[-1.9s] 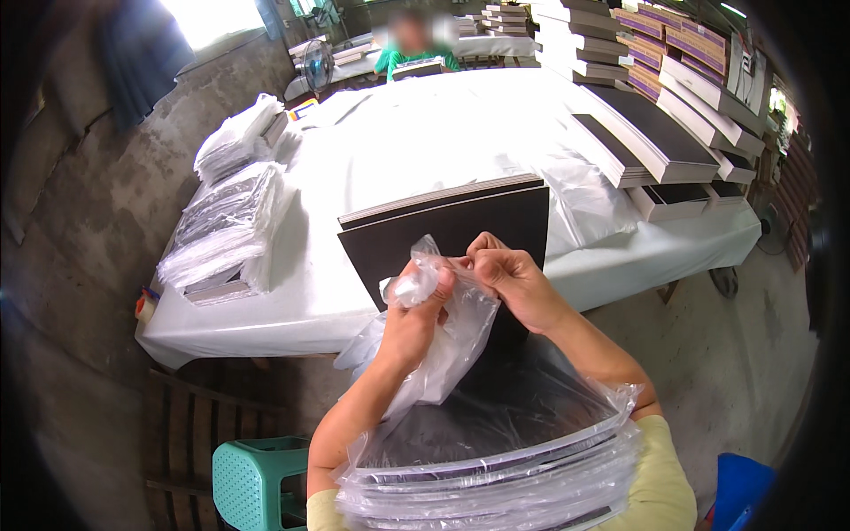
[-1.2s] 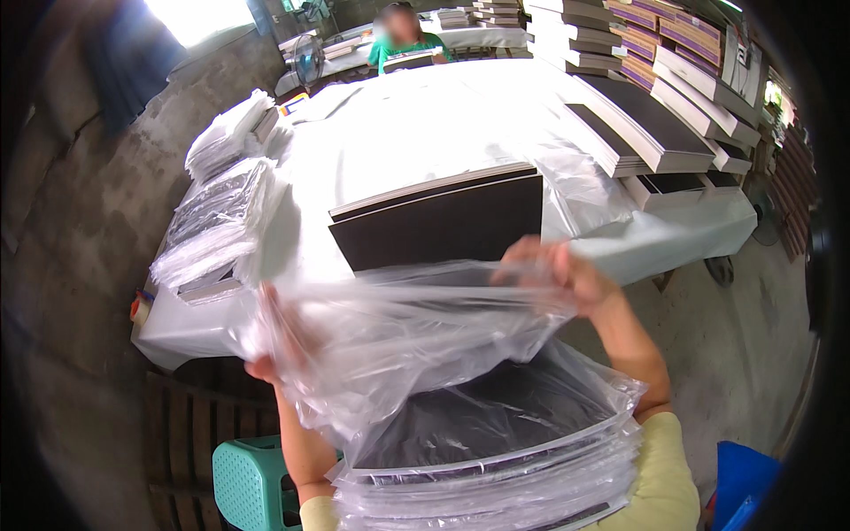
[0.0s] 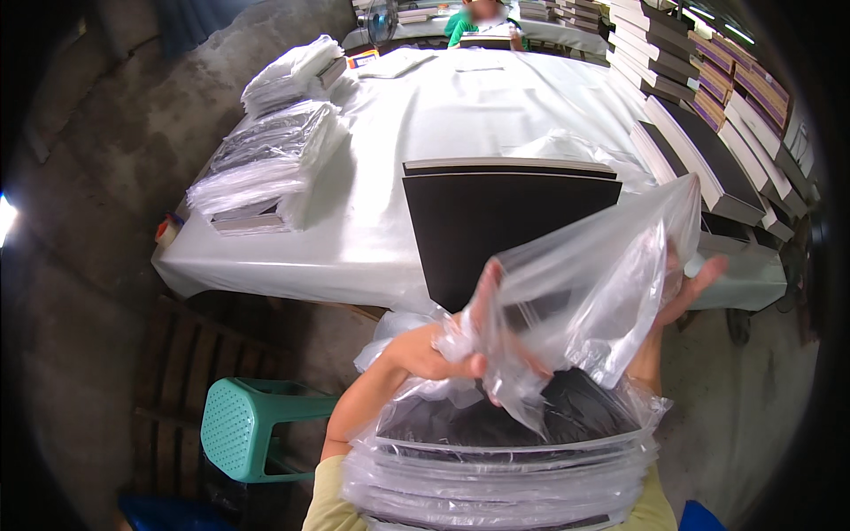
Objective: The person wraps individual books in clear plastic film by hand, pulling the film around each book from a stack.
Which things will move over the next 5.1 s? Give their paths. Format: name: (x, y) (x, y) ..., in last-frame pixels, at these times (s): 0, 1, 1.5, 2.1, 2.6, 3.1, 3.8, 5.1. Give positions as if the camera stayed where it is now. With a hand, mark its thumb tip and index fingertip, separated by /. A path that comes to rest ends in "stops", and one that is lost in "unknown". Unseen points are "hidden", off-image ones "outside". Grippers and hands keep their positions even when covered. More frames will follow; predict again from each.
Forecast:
bunch of clear plastic bags: (405, 339) (417, 316) (371, 342) (392, 351) (389, 336) (449, 283) (446, 242) (490, 261)
black and white board: (505, 246) (525, 256) (535, 299) (506, 331) (512, 380) stops
clear plastic bag: (584, 292) (645, 218) (557, 297) (511, 329) (512, 384) stops
clear plastic bag: hidden hidden hidden hidden hidden hidden (495, 267) (521, 309)
left hand: (445, 312)/(449, 274) (412, 231)/(407, 202) (389, 336)/(392, 308) (432, 322)/(438, 306) (388, 318)/(389, 304) (455, 200)/(449, 142) (485, 227)/(481, 216) (541, 266)/(538, 236)
right hand: (714, 260)/(669, 213) (620, 226)/(630, 196) (636, 277)/(653, 264) (572, 325)/(566, 320) (576, 330)/(575, 326) (475, 271)/(484, 192) (507, 254)/(524, 252) (563, 239)/(559, 257)

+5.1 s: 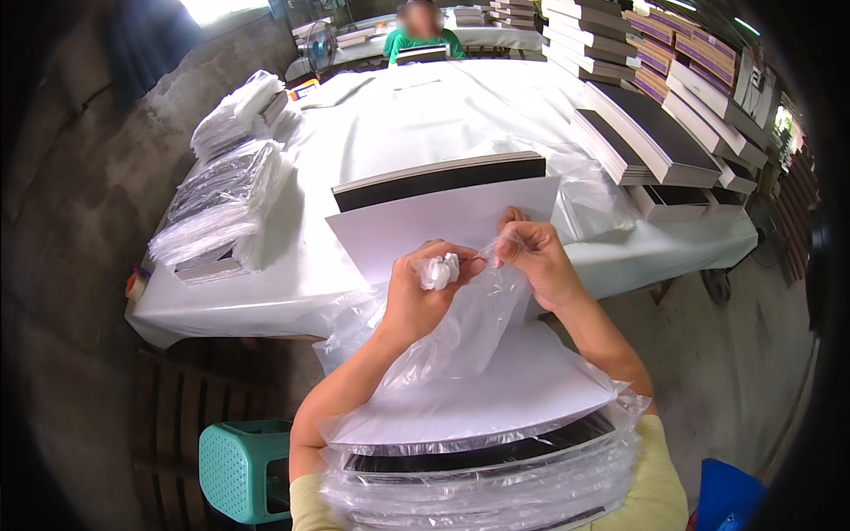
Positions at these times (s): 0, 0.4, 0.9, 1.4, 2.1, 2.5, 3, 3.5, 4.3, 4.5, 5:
bunch of clear plastic bags: (432, 276) (430, 304) (350, 315) (391, 342) (360, 335) (337, 340) (360, 363) (349, 340) (414, 307) (407, 313) (357, 275)
black and white board: (452, 239) (452, 239) (452, 239) (452, 239) (452, 239) (435, 293) (463, 331) (473, 404) stops
clear plastic bag: (465, 319) (483, 298) (471, 322) (546, 297) (458, 262) (415, 277) (463, 330) (472, 408) stops
left hand: (483, 273)/(476, 244) (478, 317)/(480, 287) (333, 334)/(393, 289) (395, 366)/(419, 321) (341, 253)/(333, 219) (332, 296)/(333, 287) (389, 327)/(392, 323) (355, 335)/(356, 333) (431, 288)/(432, 283) (423, 288)/(423, 278) (415, 280)/(400, 236)
right hand: (498, 244)/(499, 261) (527, 239)/(525, 266) (624, 335)/(577, 290) (647, 249)/(611, 213) (579, 227)/(583, 199) (579, 203)/(582, 192) (545, 311)/(538, 302) (563, 316)/(561, 312) (445, 263)/(457, 257) (445, 259)/(450, 236) (486, 251)/(489, 250)

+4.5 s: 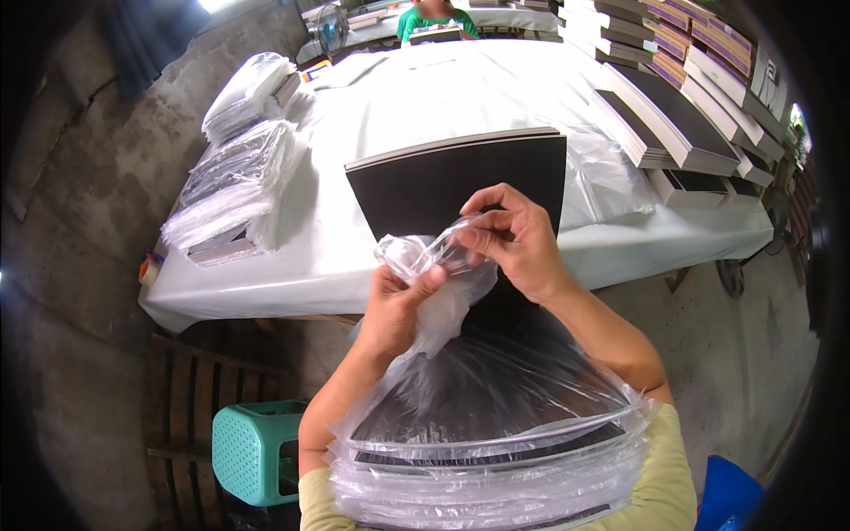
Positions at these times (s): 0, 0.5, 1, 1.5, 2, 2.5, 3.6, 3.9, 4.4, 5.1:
bunch of clear plastic bags: (422, 292) (371, 252) (415, 329) (385, 306) (381, 333) (378, 305) (338, 356) (370, 319) (409, 276) (459, 263)
black and white board: (461, 212) (461, 212) (461, 212) (461, 212) (461, 212) (461, 212) (480, 312) (485, 366) stops
clear plastic bag: (458, 252) (444, 266) (525, 291) (538, 295) (569, 291) (482, 231) (478, 308) (485, 370) stops
left hand: (439, 266)/(439, 256) (431, 257)/(416, 211) (443, 376)/(462, 327) (367, 323)/(400, 306) (385, 352)/(403, 320) (358, 237)/(349, 206) (402, 319)/(406, 313) (385, 323)/(383, 316) (404, 259)/(385, 170) (470, 274)/(468, 256)
right hand: (462, 236)/(467, 212) (505, 228)/(508, 227) (577, 169)/(579, 200) (653, 254)/(614, 249) (644, 274)/(604, 220) (578, 224)/(576, 169) (558, 307)/(552, 294) (555, 302)/(555, 299) (424, 303)/(422, 248) (466, 237)/(483, 228)

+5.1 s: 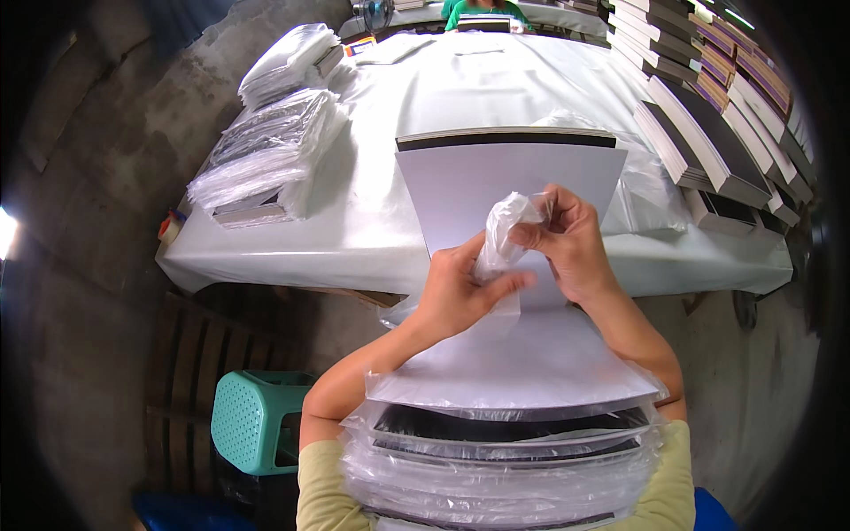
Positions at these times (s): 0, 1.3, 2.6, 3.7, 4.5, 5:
bunch of clear plastic bags: (502, 252) (499, 254) (383, 308) (406, 210) (411, 291) (378, 301)
black and white board: (505, 212) (505, 212) (505, 212) (505, 212) (509, 324) (516, 371)
clear plastic bag: hidden (542, 262) (550, 287) (532, 187) (511, 327) (516, 375)
left hand: (511, 265)/(509, 246) (511, 227)/(528, 208) (459, 319)/(453, 294) (372, 198)/(380, 161) (429, 300)/(431, 295) (366, 251)/(389, 223)
right hand: (514, 227)/(531, 220) (557, 202)/(548, 223) (682, 243)/(648, 224) (627, 188)/(627, 144) (580, 303)/(577, 296) (595, 299)/(593, 293)

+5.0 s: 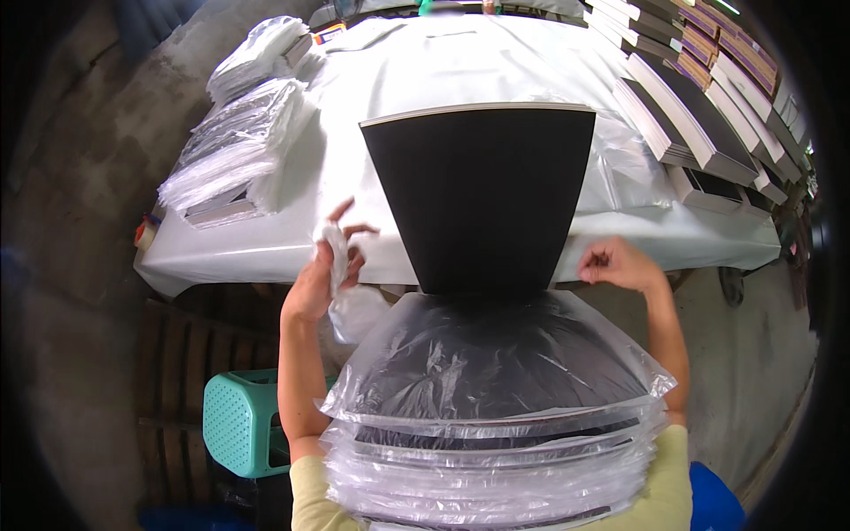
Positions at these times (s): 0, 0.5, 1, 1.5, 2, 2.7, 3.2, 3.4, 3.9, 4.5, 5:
bunch of clear plastic bags: (348, 295) (451, 236) (460, 223) (464, 220) (459, 247) (402, 273) (340, 275) (456, 243) (453, 252) (350, 298) (342, 271)
clear plastic bag: hidden hidden hidden hidden hidden (492, 215) (489, 280) (504, 269) (516, 256) (533, 252) (490, 321)
left hand: (330, 244)/(356, 212) (452, 213)/(448, 186) (434, 200)/(429, 192) (435, 209)/(425, 221) (468, 204)/(467, 197) (291, 218)/(300, 228) (435, 234)/(403, 174) (534, 239)/(511, 184) (504, 217)/(490, 208) (368, 361)/(391, 331) (331, 301)/(363, 258)
right hand: (579, 280)/(577, 273) (471, 199)/(466, 185) (491, 170)/(477, 121) (505, 137)/(518, 103) (484, 185)/(472, 132) (540, 168)/(528, 164) (533, 201)/(528, 194) (517, 202)/(517, 204) (520, 200)/(517, 196) (653, 130)/(649, 160) (573, 344)/(538, 325)

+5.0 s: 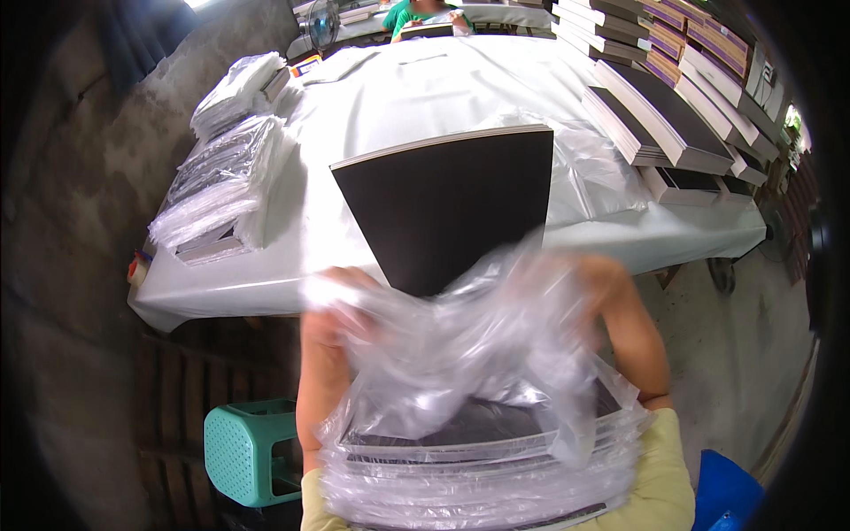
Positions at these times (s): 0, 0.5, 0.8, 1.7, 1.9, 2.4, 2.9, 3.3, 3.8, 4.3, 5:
bunch of clear plastic bags: (332, 299) (284, 298) (369, 316) (331, 317) (358, 333) (365, 320) (370, 311) (360, 322) (346, 337) (427, 273) (442, 279)
black and white board: (449, 212) (449, 212) (449, 212) (445, 297) (464, 296) (474, 324) (485, 361) (465, 276) (481, 376) stops
clear plastic bag: (471, 339) (423, 289) (466, 262) (432, 283) (466, 285) (473, 324) (485, 363) (465, 276) (481, 380) stops
left hand: (323, 327)/(350, 286) (288, 310)/(312, 238) (358, 322)/(369, 268) (328, 283)/(339, 260) (366, 294)/(383, 275) (394, 317)/(395, 311) (392, 314)/(390, 312) (398, 307)/(401, 301) (335, 288)/(356, 276) (437, 261)/(418, 220) (458, 253)/(454, 240)
right hand: (553, 354)/(518, 339) (587, 314)/(534, 260) (584, 246)/(574, 181) (601, 229)/(599, 206) (604, 260)/(589, 235) (555, 293)/(544, 298) (551, 292)/(548, 293) (544, 301)/(536, 292) (553, 301)/(548, 297) (430, 238)/(432, 227) (469, 232)/(439, 186)

